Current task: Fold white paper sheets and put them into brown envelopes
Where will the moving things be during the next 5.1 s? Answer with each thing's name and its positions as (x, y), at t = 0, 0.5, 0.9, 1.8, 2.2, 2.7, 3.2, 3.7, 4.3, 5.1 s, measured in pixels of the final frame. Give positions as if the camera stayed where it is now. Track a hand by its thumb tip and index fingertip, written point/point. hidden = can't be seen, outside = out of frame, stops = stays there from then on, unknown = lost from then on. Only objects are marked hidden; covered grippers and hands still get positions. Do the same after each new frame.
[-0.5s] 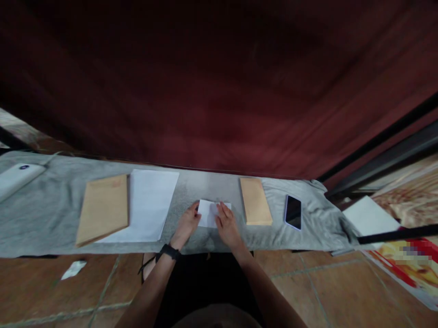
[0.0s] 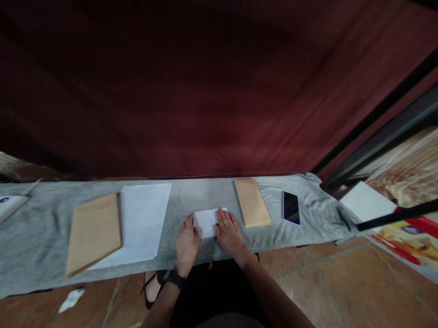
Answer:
folded white paper: (210, 223) (211, 222) (210, 223) (212, 222) (212, 222) (211, 221) (211, 212) (201, 221) (200, 222) (211, 221)
left hand: (194, 227)/(193, 215) (212, 226)/(207, 213) (204, 228)/(200, 214) (208, 232)/(204, 216) (210, 240)/(202, 224) (209, 240)/(201, 223) (209, 223)/(210, 216) (203, 228)/(204, 229) (189, 230)/(189, 229) (201, 233)/(192, 222)
right hand: (217, 226)/(217, 213) (220, 225)/(219, 212) (216, 224)/(218, 211) (223, 224)/(223, 211) (225, 223)/(227, 211) (227, 220)/(227, 217) (219, 218)/(212, 215) (210, 236)/(209, 223) (214, 236)/(218, 220) (225, 225)/(223, 220)

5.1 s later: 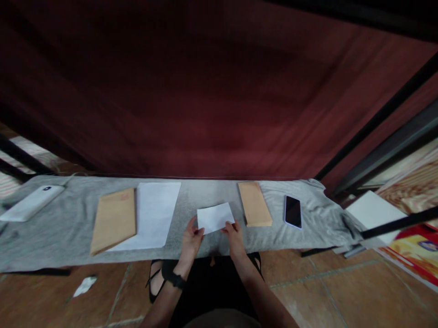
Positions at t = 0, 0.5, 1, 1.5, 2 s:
left hand: (206, 227)/(198, 218) (202, 231)/(198, 218) (203, 229)/(203, 218) (216, 227)/(213, 214) (211, 229)/(205, 215)
right hand: (228, 222)/(226, 218) (210, 228)/(210, 216) (220, 224)/(222, 211) stops

